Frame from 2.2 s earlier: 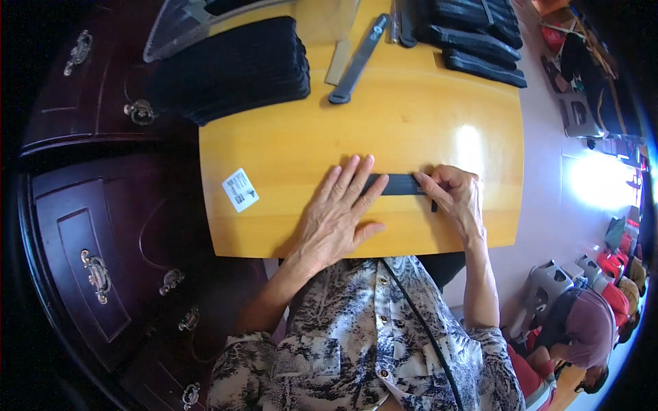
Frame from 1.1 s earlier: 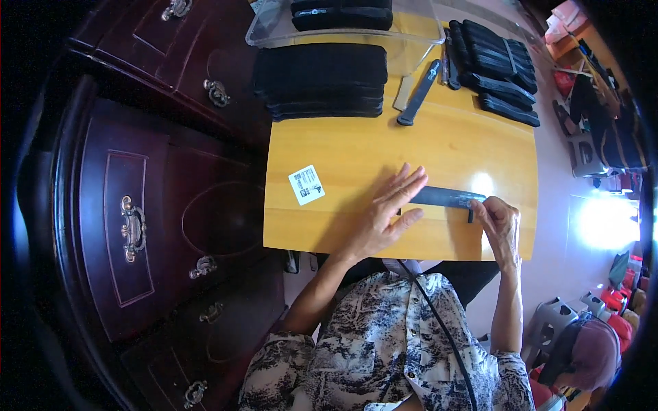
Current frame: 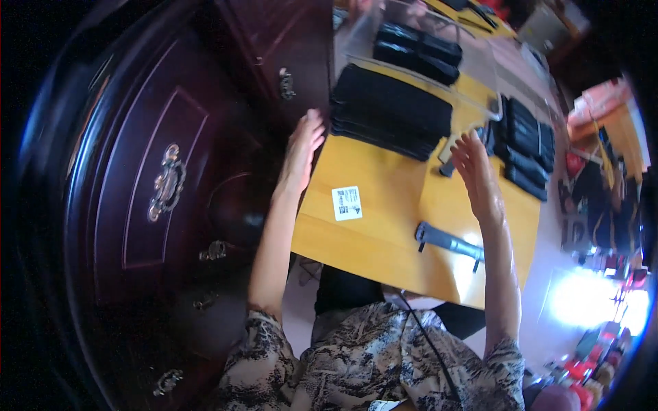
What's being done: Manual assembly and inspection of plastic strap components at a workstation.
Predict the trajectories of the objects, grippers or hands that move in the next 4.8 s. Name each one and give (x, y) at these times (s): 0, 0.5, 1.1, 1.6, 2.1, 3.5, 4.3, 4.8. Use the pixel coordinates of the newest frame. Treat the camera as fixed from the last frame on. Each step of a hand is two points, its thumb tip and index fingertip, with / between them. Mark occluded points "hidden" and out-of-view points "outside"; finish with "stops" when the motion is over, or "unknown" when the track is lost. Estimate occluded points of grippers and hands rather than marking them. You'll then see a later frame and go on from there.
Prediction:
stack of flat black pouches: (391, 112) (388, 109) (364, 143) (375, 146) (351, 169) (387, 197) (388, 198) (390, 191)
left hand: (308, 112)/(316, 113) (328, 94)/(328, 100) (295, 118)/(294, 118) (330, 151)/(329, 154) (317, 139)/(326, 133) (333, 163)/(359, 152) (356, 191)/(337, 160) (377, 227)/(330, 156)
right hand: (477, 138)/(460, 137) (458, 108)/(439, 117) (428, 137)/(419, 138) (377, 125)/(377, 140) (349, 145)/(353, 156) (361, 186)/(419, 154) (390, 211)/(404, 191) (411, 208)/(401, 199)

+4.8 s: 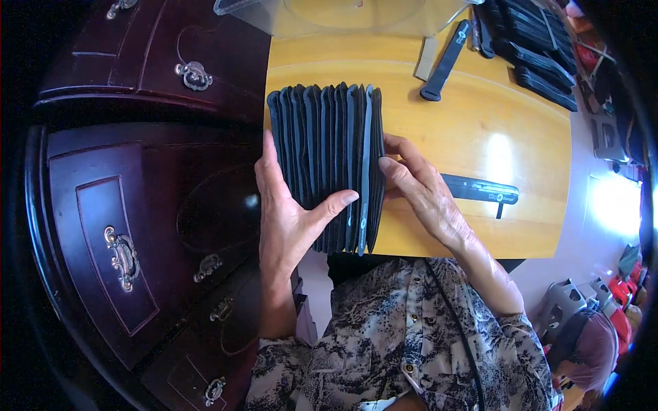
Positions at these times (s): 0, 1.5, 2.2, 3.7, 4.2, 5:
left hand: (351, 194)/(265, 133) (354, 205)/(269, 130) (352, 203)/(270, 125) (346, 208)/(275, 134) (343, 202)/(274, 134) (340, 202)/(275, 130)
right hand: (387, 159)/(378, 144) (366, 176)/(383, 150) (376, 169)/(381, 152) (362, 177)/(380, 154) (366, 175)/(391, 165) (362, 178)/(386, 155)

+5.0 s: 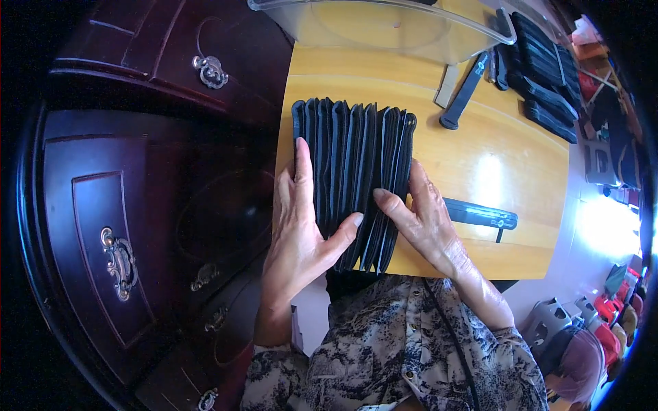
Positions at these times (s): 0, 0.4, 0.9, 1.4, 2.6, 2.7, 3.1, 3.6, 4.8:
left hand: (352, 217)/(296, 138) (342, 209)/(292, 139) (342, 206)/(292, 138) (343, 207)/(291, 135) (340, 196)/(305, 138) (337, 198)/(304, 139) (342, 204)/(304, 141) (333, 200)/(301, 143) (328, 196)/(298, 144)
right hand: (377, 195)/(398, 174) (373, 191)/(397, 172) (362, 192)/(396, 165) (358, 191)/(394, 164) (350, 190)/(422, 124) (355, 190)/(422, 126) (349, 182)/(418, 125) (349, 181)/(417, 125) (353, 180)/(411, 120)

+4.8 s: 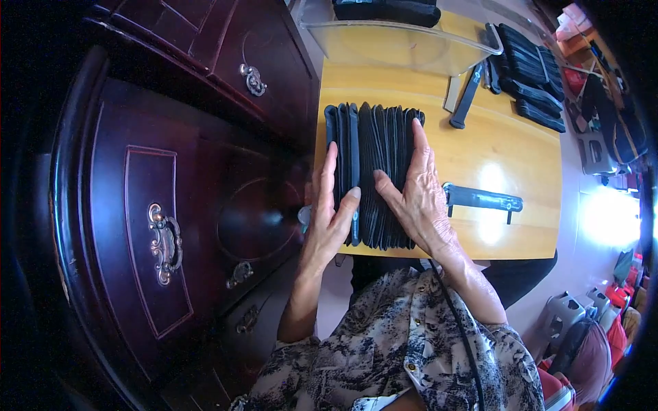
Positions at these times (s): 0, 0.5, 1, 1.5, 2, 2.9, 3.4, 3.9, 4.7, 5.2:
left hand: (357, 192)/(330, 147) (347, 186)/(336, 148) (343, 188)/(333, 148) (357, 190)/(334, 148) (338, 183)/(337, 161) (341, 187)/(340, 160) (330, 183)/(325, 158) (339, 176)/(334, 161) (344, 175)/(339, 157) (328, 179)/(330, 158)
right hand: (379, 176)/(424, 123) (363, 180)/(421, 121) (371, 179)/(418, 121) (370, 177)/(418, 122) (359, 180)/(414, 122) (360, 181)/(412, 120) (358, 181)/(412, 121) (398, 170)/(417, 146) (388, 196)/(417, 161) (382, 213)/(414, 157)

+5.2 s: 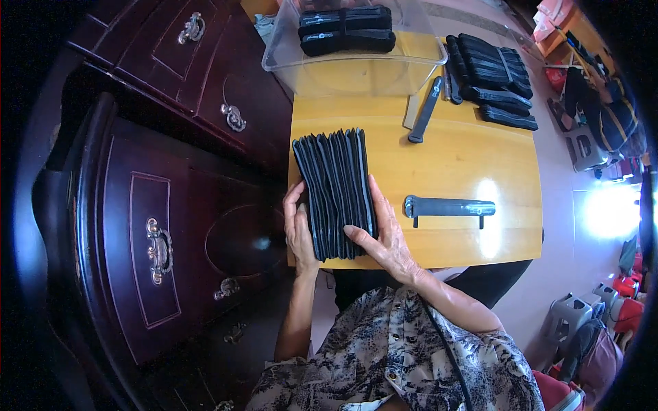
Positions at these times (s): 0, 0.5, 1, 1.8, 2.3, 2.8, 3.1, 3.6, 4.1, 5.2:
stack of flat black pouches: (335, 192) (333, 183) (339, 208) (340, 209) stops
left hand: (301, 202)/(304, 184) (300, 198)/(293, 173) (306, 215)/(303, 199) (364, 230)/(294, 185) (373, 228)/(300, 181) (370, 230)/(297, 185) unknown
right hand: (348, 229)/(377, 177) (360, 209)/(369, 175) (349, 250)/(376, 205) (377, 213)/(382, 195) (371, 208)/(387, 187) (377, 205)/(388, 187) (377, 208)/(386, 190) (374, 208)/(380, 192) (368, 211)/(383, 191) (363, 209)/(364, 188)

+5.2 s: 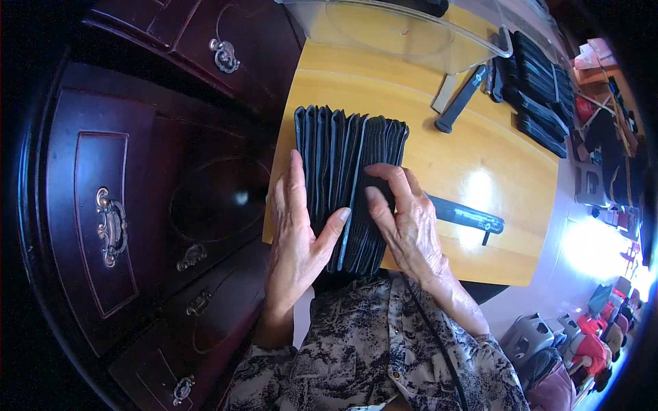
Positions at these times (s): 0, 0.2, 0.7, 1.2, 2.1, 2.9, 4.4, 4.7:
left hand: (345, 210)/(292, 152) (346, 210)/(295, 151) (343, 211)/(292, 151) (331, 205)/(292, 151) (338, 210)/(294, 151) (340, 206)/(293, 148) (331, 204)/(293, 150) (323, 200)/(290, 154)
right hand: (368, 195)/(375, 170) (359, 196)/(376, 170) (369, 195)/(379, 167) (368, 194)/(369, 159) (354, 196)/(370, 144) (348, 196)/(378, 142) (358, 189)/(383, 138) (358, 188)/(383, 137)

